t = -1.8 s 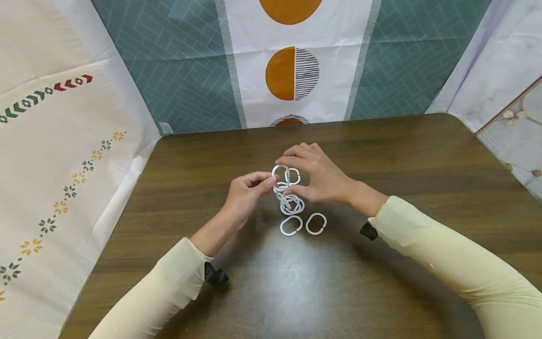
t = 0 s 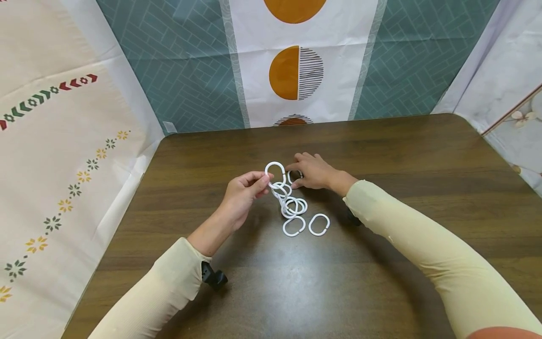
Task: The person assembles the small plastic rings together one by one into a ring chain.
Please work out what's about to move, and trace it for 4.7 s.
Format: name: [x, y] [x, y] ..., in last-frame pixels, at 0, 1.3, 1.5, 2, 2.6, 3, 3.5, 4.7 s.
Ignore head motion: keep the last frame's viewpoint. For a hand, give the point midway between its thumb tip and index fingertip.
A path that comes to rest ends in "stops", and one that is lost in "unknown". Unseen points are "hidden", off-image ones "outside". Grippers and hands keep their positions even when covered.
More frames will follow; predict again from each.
white plastic ring: [295, 176] [298, 173] [302, 162] [302, 164] [294, 166] [291, 166] [290, 165] [289, 161]
right hand: [286, 179] [293, 174] [298, 163] [297, 161] [290, 163] [287, 163] [287, 161] [285, 157]

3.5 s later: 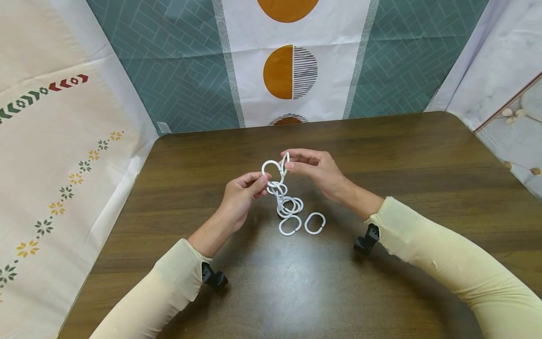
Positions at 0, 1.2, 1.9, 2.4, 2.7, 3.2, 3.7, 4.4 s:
white plastic ring: [285, 164] [283, 160] [279, 166] [272, 165] stops
left hand: [266, 178] [265, 173] [275, 177] [263, 169] stops
right hand: [281, 160] [280, 156] [276, 163] [284, 167] [294, 171] [302, 181] [307, 216] [318, 220]

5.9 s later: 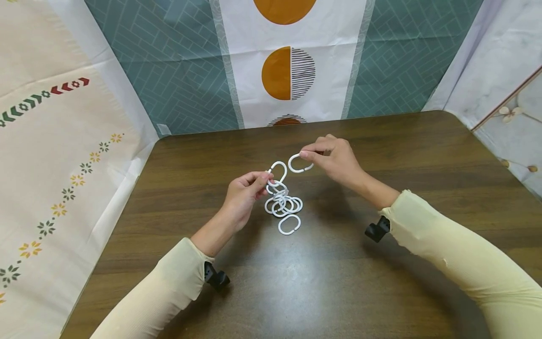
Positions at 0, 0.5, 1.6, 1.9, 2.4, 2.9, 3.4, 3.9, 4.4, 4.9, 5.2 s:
white plastic ring: [301, 162] [275, 162] [282, 172] [280, 177] [276, 173] [272, 167] [264, 166] [264, 166] [264, 166] [266, 166] [269, 167]
white plastic ring: [277, 189] [277, 189] [277, 189] [277, 189] [277, 189] [277, 189] [277, 189] [277, 189] [277, 186] [288, 181] [294, 170]
left hand: [269, 176] [274, 178] [264, 170] [268, 174] [267, 180] [265, 175] [258, 173] [257, 174] [257, 174] [259, 174] [262, 175]
right hand: [298, 155] [272, 155] [276, 166] [273, 171] [283, 157] [287, 167] [277, 179] [273, 189] [274, 188] [282, 182] [289, 173]

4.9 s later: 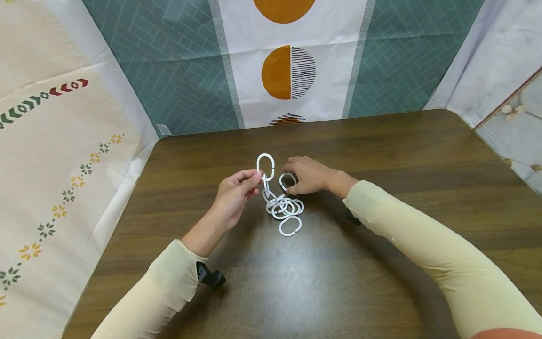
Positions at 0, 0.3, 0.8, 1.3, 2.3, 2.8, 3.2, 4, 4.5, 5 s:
white plastic ring: [266, 167] [269, 168] [276, 170] [279, 173] [281, 181] hidden hidden hidden hidden hidden
white plastic ring: [288, 182] [295, 171] [294, 175] [292, 174] [288, 175] [285, 179] [278, 186] [268, 171] stops
left hand: [259, 174] [262, 175] [269, 178] [272, 180] [268, 179] [270, 178] [274, 183] [260, 176] stops
right hand: [282, 183] [289, 174] [290, 176] [289, 176] [288, 175] [285, 178] [278, 182] [298, 185] [294, 221] [288, 228]

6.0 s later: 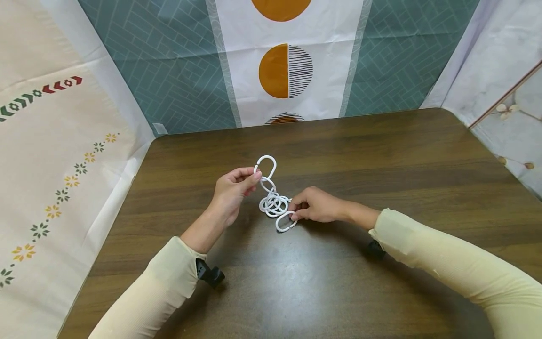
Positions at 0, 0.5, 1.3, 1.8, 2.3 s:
white plastic ring: [266, 168] [270, 171] [276, 176] [274, 174] hidden
white plastic ring: [286, 221] [291, 188] [275, 163] [276, 169] [274, 172]
left hand: [257, 174] [261, 176] [270, 182] [269, 180] [264, 169]
right hand: [290, 220] [297, 189] [281, 170] [280, 175] [279, 177]

